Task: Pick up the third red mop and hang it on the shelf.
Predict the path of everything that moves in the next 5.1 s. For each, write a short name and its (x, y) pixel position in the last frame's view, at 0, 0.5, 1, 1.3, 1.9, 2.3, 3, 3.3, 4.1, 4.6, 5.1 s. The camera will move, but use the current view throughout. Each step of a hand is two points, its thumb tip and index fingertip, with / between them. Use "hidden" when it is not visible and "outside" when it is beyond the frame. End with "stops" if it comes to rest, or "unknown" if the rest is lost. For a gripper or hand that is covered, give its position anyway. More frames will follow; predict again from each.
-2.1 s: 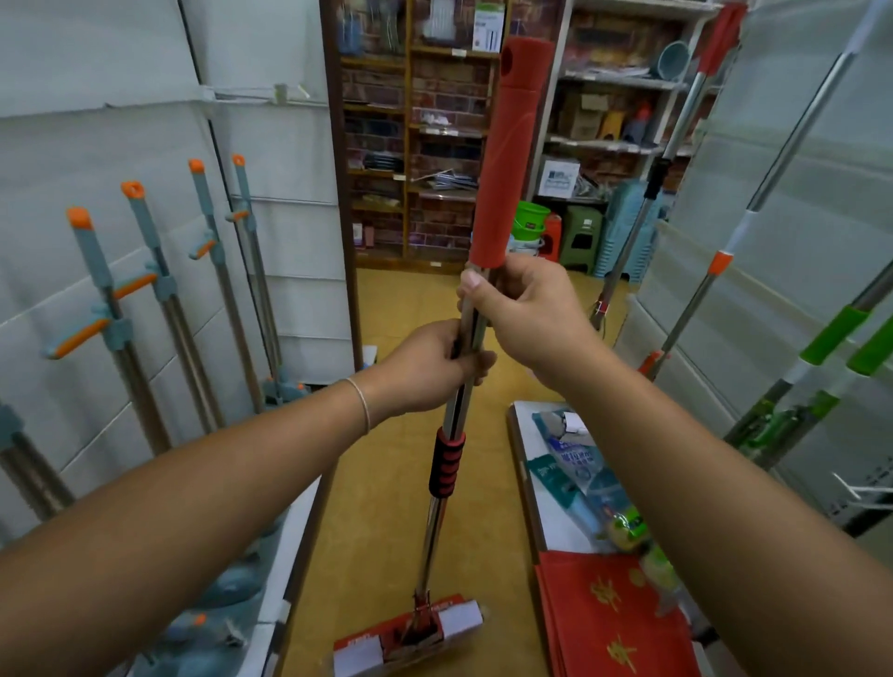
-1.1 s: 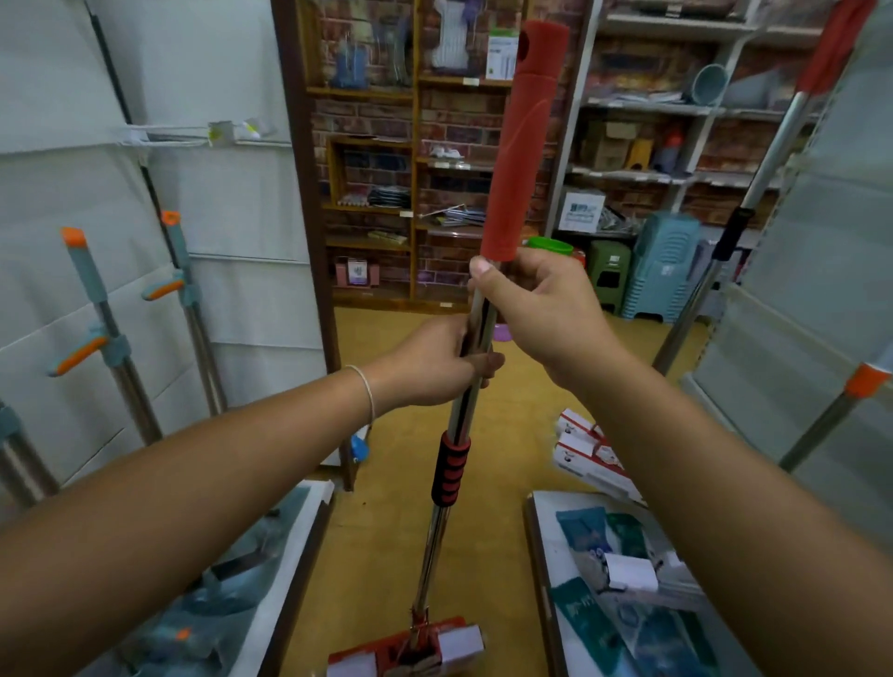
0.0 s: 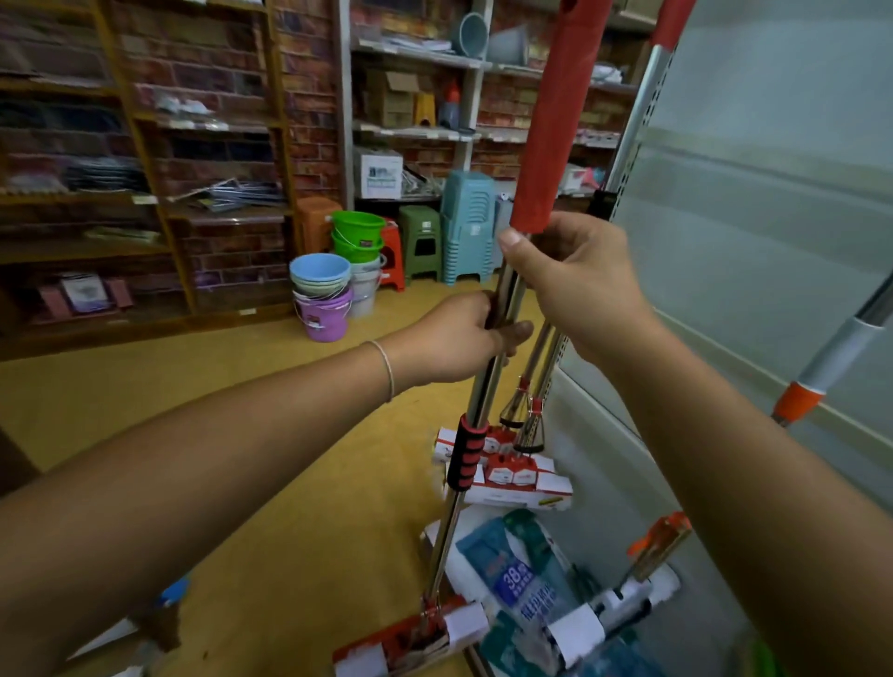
red-handled sponge mop: (474, 419) (528, 322) (544, 279) (533, 239) (539, 196) (568, 192) (564, 150) (554, 143) (559, 143) (580, 164) (589, 177)
left hand: (530, 320)/(514, 335) (574, 249)/(558, 268) (600, 208)/(590, 225) (605, 161)/(597, 181) (612, 119)/(612, 140) (632, 116)/(633, 125) (611, 94)/(614, 100) (600, 87)/(610, 89) (609, 85)/(608, 82) (632, 97)/(635, 102) (650, 100)/(647, 109)
right hand: (501, 227)/(500, 237) (557, 150)/(557, 168) (588, 123)/(586, 137) (593, 69)/(591, 86) (598, 22)/(604, 29) (623, 28)/(633, 23) outside outside outside (631, 4)/(632, 7) (641, 12)/(645, 12)

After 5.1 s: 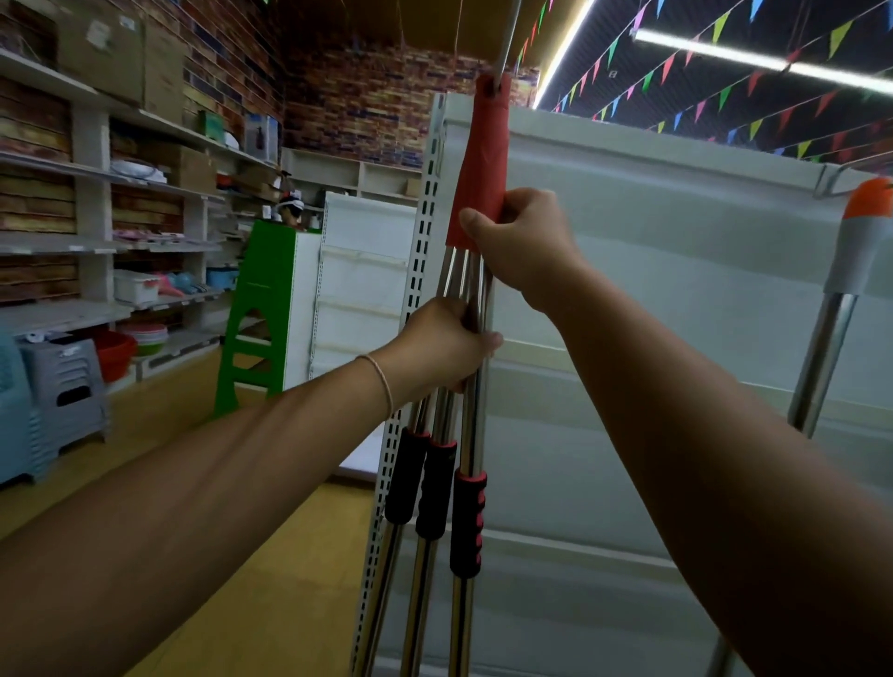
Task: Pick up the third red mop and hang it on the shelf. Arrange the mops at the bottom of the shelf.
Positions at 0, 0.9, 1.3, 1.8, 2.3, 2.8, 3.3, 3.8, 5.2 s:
red-handled sponge mop: (472, 468) (450, 503) (451, 528) (451, 528) (438, 628) (441, 644) (442, 652) (457, 674) (455, 655)
red-handled sponge mop: (437, 475) (437, 475) (437, 475) (437, 475) (437, 475) (437, 475) (437, 475) (420, 665) (423, 638)
red-handled sponge mop: (407, 468) (407, 468) (407, 468) (407, 468) (407, 468) (369, 623) (368, 627) (382, 628) (401, 590)
left hand: (501, 329)/(485, 334) (452, 438)/(453, 423) (436, 514)/(432, 496) outside outside outside outside outside outside
right hand: (460, 207)/(476, 211) (469, 367)/(472, 367) (479, 471)/(481, 464) (461, 661)/(460, 643) outside outside outside outside outside

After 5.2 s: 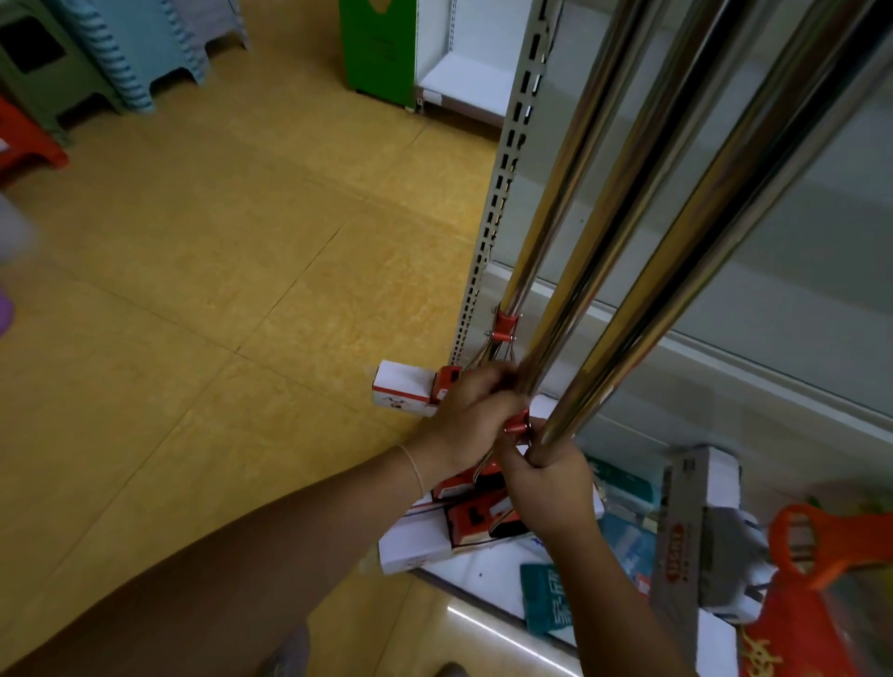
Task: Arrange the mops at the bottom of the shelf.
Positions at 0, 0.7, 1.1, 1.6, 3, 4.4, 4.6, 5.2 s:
red-handled sponge mop: (677, 265) (686, 280) (685, 273) (686, 257) (587, 208) (565, 224) (558, 227) (687, 328)
red-handled sponge mop: (607, 230) (556, 204) (569, 177) (586, 158) (549, 179) (548, 215) (543, 218) (743, 251)
left hand: (530, 392)/(538, 391) (532, 351)/(496, 378) (534, 324)/(497, 354) (546, 316)/(521, 349) (472, 325)/(484, 356) (474, 343)/(495, 346) (465, 339)/(483, 340) (482, 393)/(479, 376)
right hand: (500, 430)/(510, 450) (494, 467)/(503, 484) (488, 465)/(497, 488) (486, 451)/(494, 476) (429, 438)/(448, 415) (460, 414)/(494, 375) (462, 417)/(498, 373) (508, 428)/(550, 386)

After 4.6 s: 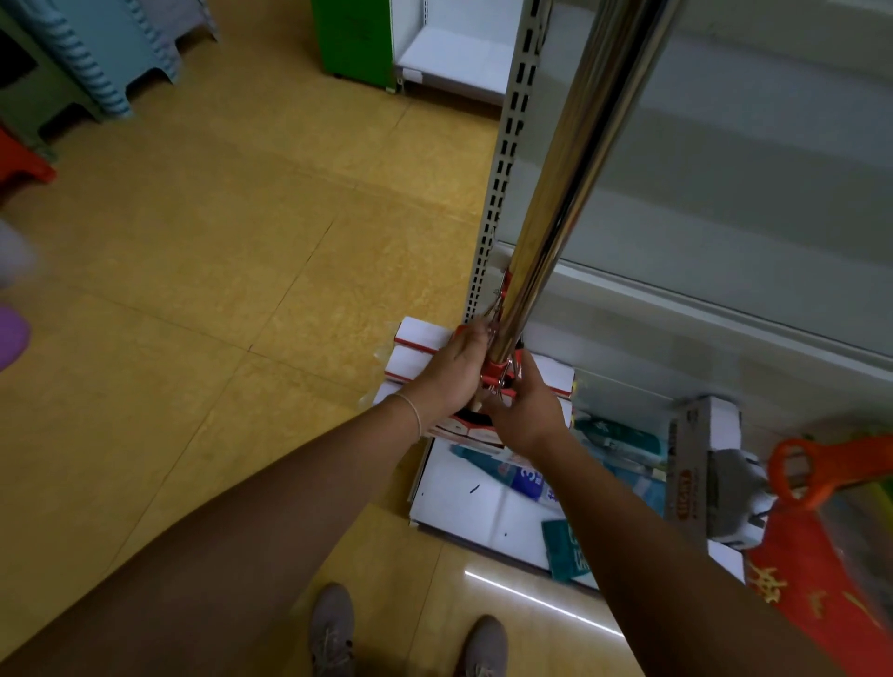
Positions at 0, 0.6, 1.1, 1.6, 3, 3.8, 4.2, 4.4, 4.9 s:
red-handled sponge mop: (561, 209) (658, 292) stops
red-handled sponge mop: (547, 202) (644, 215) stops
orange and grey mop: (837, 468) (837, 468) (837, 468) (837, 468) outside outside outside outside outside
left hand: (480, 319)/(496, 318) (505, 364)/(499, 350) (774, 372)/(741, 341) outside outside outside outside outside outside
right hand: (482, 390)/(511, 347) (530, 393)/(564, 354) (777, 402)/(829, 334) outside (881, 474)/outside outside outside/(883, 428) outside/(872, 415) (885, 432)/(863, 390)

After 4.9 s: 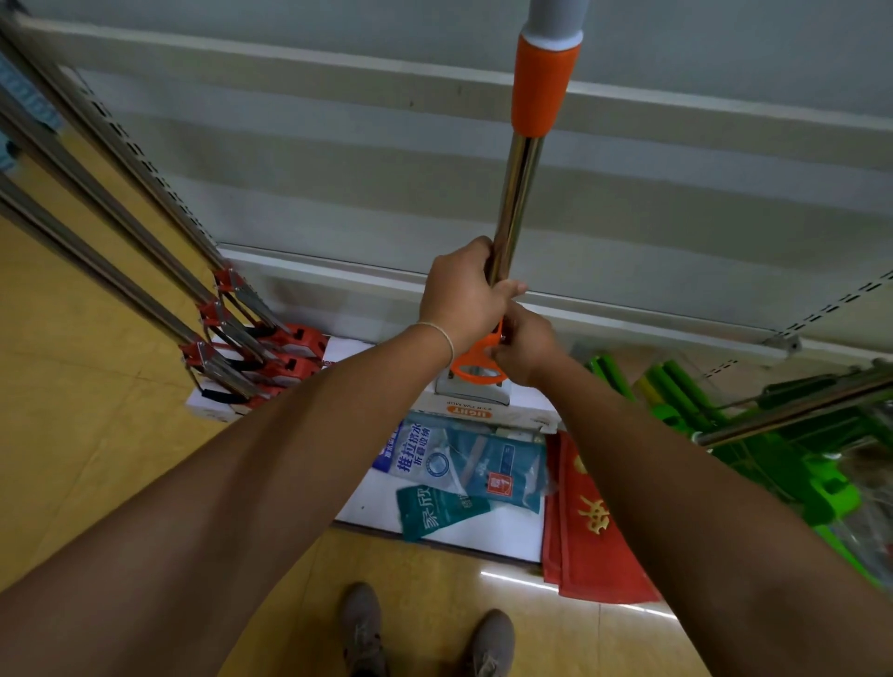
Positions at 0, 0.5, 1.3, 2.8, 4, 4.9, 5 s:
orange and grey mop: (540, 101) (522, 107) (525, 87) stops
green sponge mop: (802, 409) (802, 409) (802, 409) outside outside outside outside
green sponge mop: (844, 430) (844, 430) (844, 430) outside outside outside outside
left hand: (522, 281)/(501, 274) (510, 306)/(483, 310) (797, 278)/(775, 284) outside outside outside outside
right hand: (495, 351)/(484, 320) (510, 352)/(529, 326) (827, 365)/(827, 328) outside outside (888, 361)/(881, 336) (880, 364)/(876, 335)

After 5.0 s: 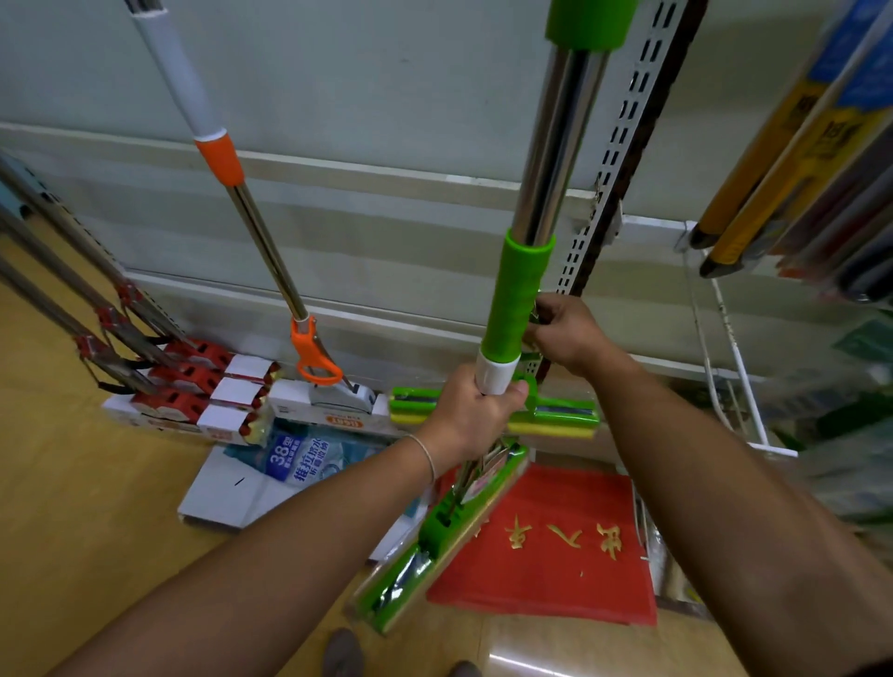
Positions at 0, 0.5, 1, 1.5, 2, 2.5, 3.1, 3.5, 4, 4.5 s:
green sponge mop: (515, 300) (532, 266) (560, 238) (549, 228) (544, 219) (560, 219) (549, 216) stops
green sponge mop: (530, 335) (544, 319) (552, 177) (552, 301) (544, 153) stops
left hand: (524, 386)/(502, 399) (546, 368)/(521, 364) (570, 350)/(545, 335) (552, 333)/(539, 331) (549, 316)/(521, 324) (552, 318)/(539, 321) (542, 307)/(525, 304) (548, 318)/(514, 274) (539, 322)/(520, 270) (513, 329)/(493, 275)
right hand: (514, 333)/(507, 313) (520, 327)/(512, 307) (531, 329)/(533, 307) (528, 325)/(527, 294) (520, 434)/(528, 399) (505, 394)/(524, 384) (496, 381)/(537, 358) (482, 370)/(536, 322) (488, 369)/(549, 317) (515, 373)/(532, 358)

